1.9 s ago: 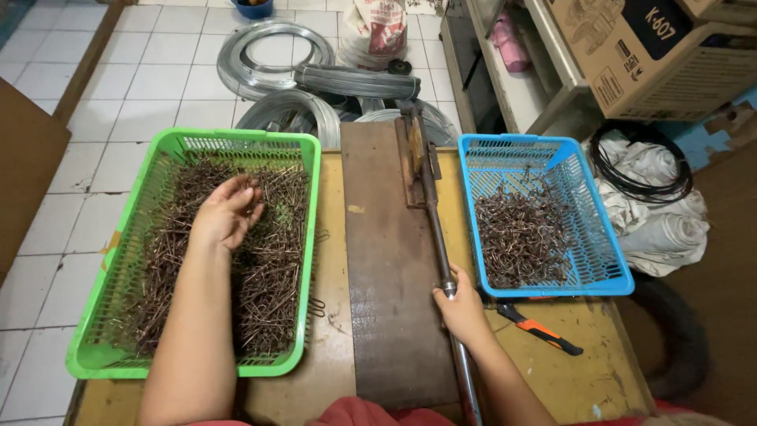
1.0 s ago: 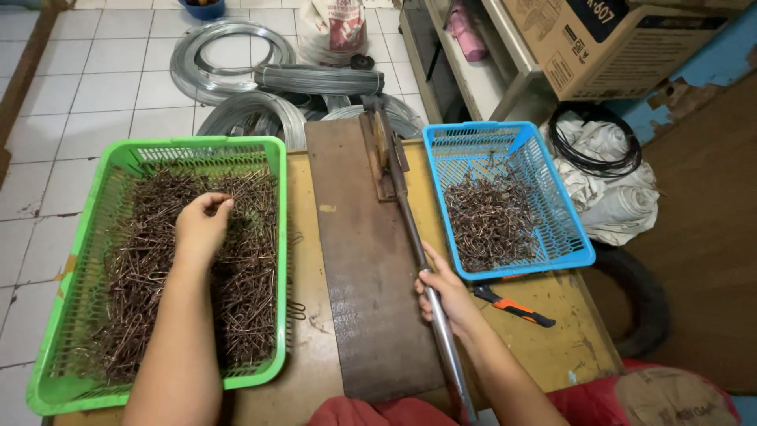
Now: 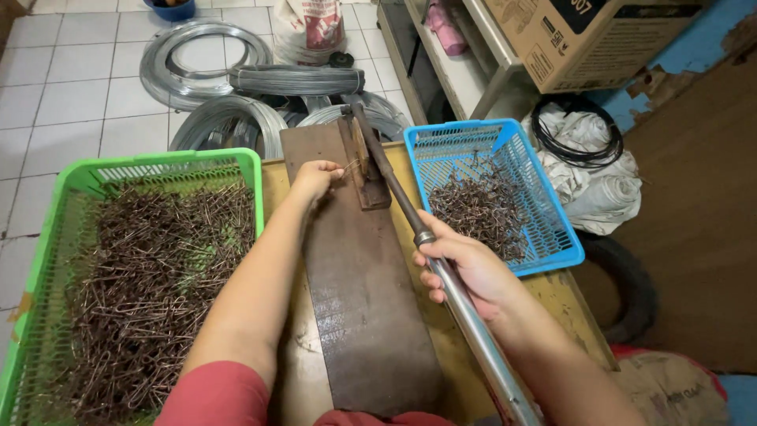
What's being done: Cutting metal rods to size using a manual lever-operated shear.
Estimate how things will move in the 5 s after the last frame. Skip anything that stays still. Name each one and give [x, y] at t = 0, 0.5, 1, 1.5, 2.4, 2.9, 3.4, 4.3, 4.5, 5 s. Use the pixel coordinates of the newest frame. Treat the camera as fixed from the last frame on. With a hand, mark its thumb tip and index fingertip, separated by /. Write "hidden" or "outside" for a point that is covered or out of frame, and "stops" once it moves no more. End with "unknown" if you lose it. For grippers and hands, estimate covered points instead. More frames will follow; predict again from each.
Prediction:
long steel shear lever: [425, 239] [420, 245] [419, 261] [418, 281] [415, 275] [415, 276] [413, 279] stops
small bent copper-colored rod: [348, 169] [359, 165] [359, 170] [365, 169] [369, 165] [371, 164] stops
left hand: [343, 171]/[341, 168] [359, 165]/[355, 163] [355, 166]/[350, 160] [357, 166]/[352, 160] [359, 167]/[356, 164] [361, 165]/[357, 162] [359, 140]/[355, 134] [460, 240]/[458, 215] [460, 239]/[459, 216] [457, 245]/[459, 219]
right hand: [423, 250]/[417, 212] [418, 258]/[411, 217] [412, 273]/[411, 233] [406, 287]/[413, 248] [403, 281]/[411, 244] [403, 283]/[411, 245] [402, 284]/[410, 246] [393, 293]/[401, 279] [392, 295]/[399, 287] [391, 291]/[402, 274]

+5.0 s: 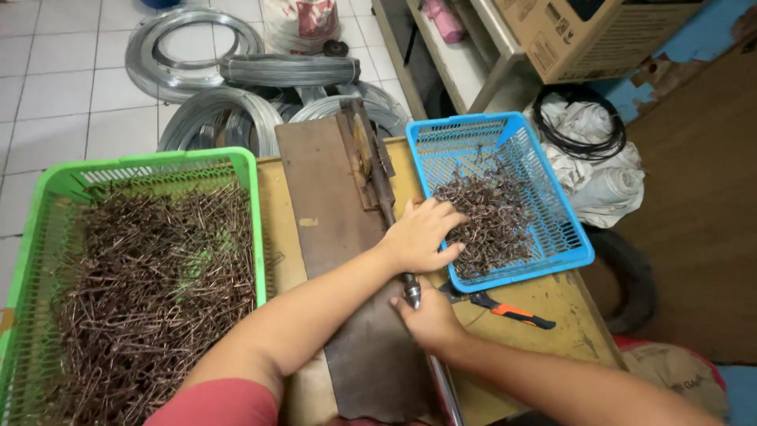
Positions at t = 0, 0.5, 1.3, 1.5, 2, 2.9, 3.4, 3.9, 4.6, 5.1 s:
long steel shear lever: [412, 288] [411, 288] [412, 286] [411, 281] [416, 292] [414, 291] [427, 271] [425, 291] [415, 288] [413, 285]
small bent copper-colored rod: [375, 164] [375, 164] [375, 164] [375, 164] [375, 164] [359, 169] [362, 181] [385, 191] [328, 160] [445, 267]
left hand: [463, 249]/[464, 221] [462, 250]/[464, 223] [459, 247]/[458, 220] [454, 235]/[456, 208] [350, 179]/[343, 161] [352, 164]/[353, 158] [353, 180]/[356, 177] [360, 187]/[367, 181] [313, 150]/[322, 145] [441, 274]/[449, 267]
right hand: [393, 297]/[403, 278] [403, 300]/[408, 285] [406, 296]/[410, 283] [405, 294]/[409, 286] [402, 302]/[405, 291] [398, 305]/[405, 280] [413, 281]/[424, 245] [409, 296]/[419, 273] [401, 295]/[402, 285] [398, 292]/[399, 294]

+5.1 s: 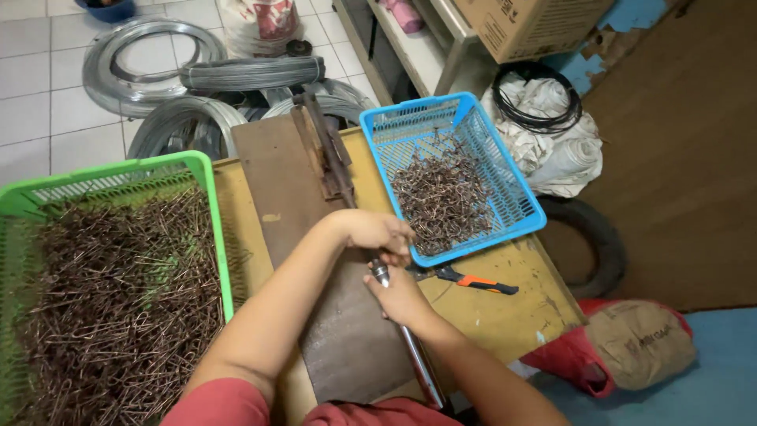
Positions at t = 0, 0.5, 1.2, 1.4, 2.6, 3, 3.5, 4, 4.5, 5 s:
long steel shear lever: [380, 270] [383, 278] [386, 266] [387, 266] [386, 265] [386, 266] [388, 265] [387, 267] [379, 249] [378, 263]
small bent copper-colored rod: hidden hidden hidden hidden [157, 224] [165, 231] [198, 236] [289, 186] [312, 156] [321, 157]
left hand: [408, 257]/[416, 250] [427, 237]/[422, 201] [226, 264]/[205, 254] [226, 263]/[209, 257] [168, 227]/[151, 216] [158, 239]/[157, 219] [182, 227]/[176, 214] [278, 190]/[267, 184] [304, 156]/[294, 155] [319, 155]/[313, 153]
right hand: [365, 277]/[367, 280] [364, 277]/[369, 271] [370, 274]/[376, 234] [371, 274]/[378, 233] [370, 273]/[377, 234] [371, 272]/[377, 232] [372, 272]/[378, 234] [370, 273]/[380, 232] [367, 261]/[371, 220] [365, 271]/[369, 231]

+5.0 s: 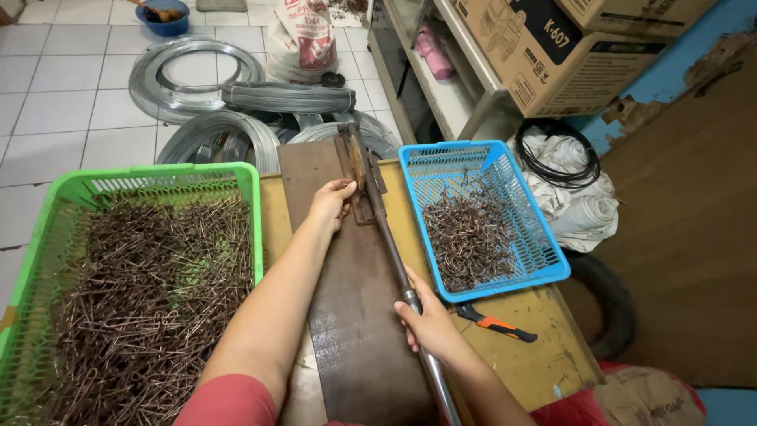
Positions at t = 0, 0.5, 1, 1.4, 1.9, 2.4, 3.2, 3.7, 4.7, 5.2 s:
small bent copper-colored rod: [358, 186] [342, 185] [342, 186] [351, 187] [357, 184] [357, 185] [361, 181] [366, 180] [372, 177] [372, 177]
left hand: [357, 183]/[351, 181] [340, 175]/[340, 186] [338, 184]/[340, 185] [343, 184]/[347, 184] [350, 183]/[352, 179] [350, 183]/[349, 178] [354, 181]/[353, 176] [356, 182]/[354, 174] [462, 267]/[467, 228] [465, 268]/[462, 233]
right hand: [398, 305]/[403, 265] [400, 305]/[406, 268] [405, 297]/[408, 259] [405, 300]/[408, 259] [401, 300]/[405, 262] [400, 297]/[406, 261] [402, 298]/[408, 262] [401, 297]/[407, 262] [397, 292]/[404, 282] [391, 295]/[398, 296]

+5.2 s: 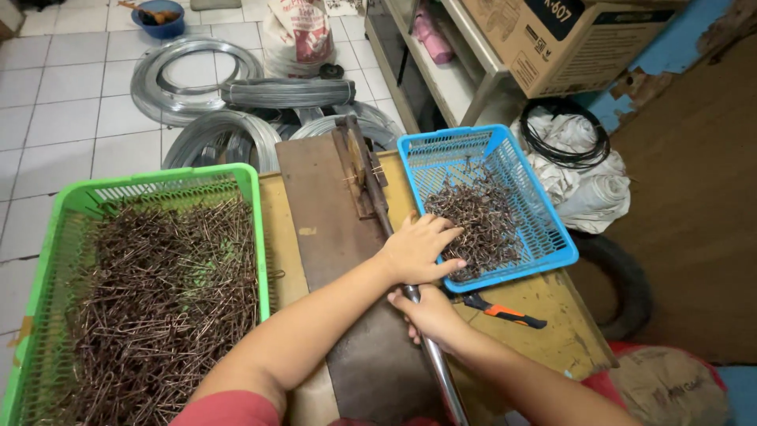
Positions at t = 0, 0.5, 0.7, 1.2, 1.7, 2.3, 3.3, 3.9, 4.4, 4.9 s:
small bent copper-colored rod: [363, 175] [363, 175] [363, 175] [363, 175] [363, 175] [363, 175] [353, 180] [352, 184] [356, 189] [355, 190]
left hand: [465, 265]/[461, 229] [459, 272]/[460, 238] [459, 270]/[460, 237] [458, 269]/[461, 232] [457, 266]/[460, 231] [362, 187]/[338, 166] [349, 181]/[351, 178] [346, 182]/[354, 182] [351, 189]/[352, 188] [350, 189]/[352, 187]
right hand: [390, 295]/[398, 296] [393, 301]/[398, 293] [395, 300]/[399, 292] [398, 300]/[401, 281] [399, 299]/[399, 284] [398, 298]/[405, 301] [397, 305]/[401, 260] [404, 287]/[419, 242] [400, 287]/[413, 248] [401, 282]/[412, 248]

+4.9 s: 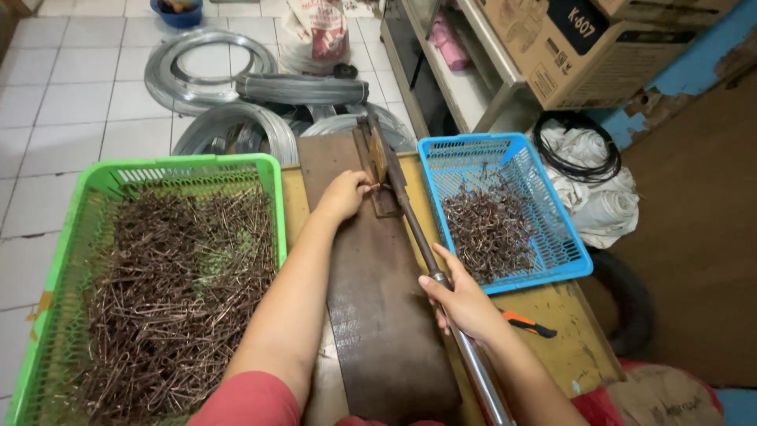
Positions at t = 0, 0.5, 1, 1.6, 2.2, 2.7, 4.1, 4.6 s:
long steel shear lever: [440, 279] [438, 280] [440, 277] [438, 279] [441, 277] [444, 272] [431, 293] [429, 292]
small bent copper-colored rod: [376, 187] [379, 186] [379, 187] [381, 187] [383, 186] [383, 187] [395, 226] hidden
left hand: [370, 186]/[372, 184] [373, 186]/[373, 185] [370, 187]/[371, 185] [372, 188]/[373, 186] [378, 187]/[377, 181] [378, 189]/[376, 186] [394, 233]/[409, 224] [480, 240]/[469, 210]
right hand: [423, 280]/[433, 247] [423, 281]/[432, 250] [427, 277]/[433, 246] [422, 278]/[431, 247] [423, 276]/[431, 247] [427, 274]/[433, 244] [412, 295]/[420, 273] [417, 289]/[428, 271]

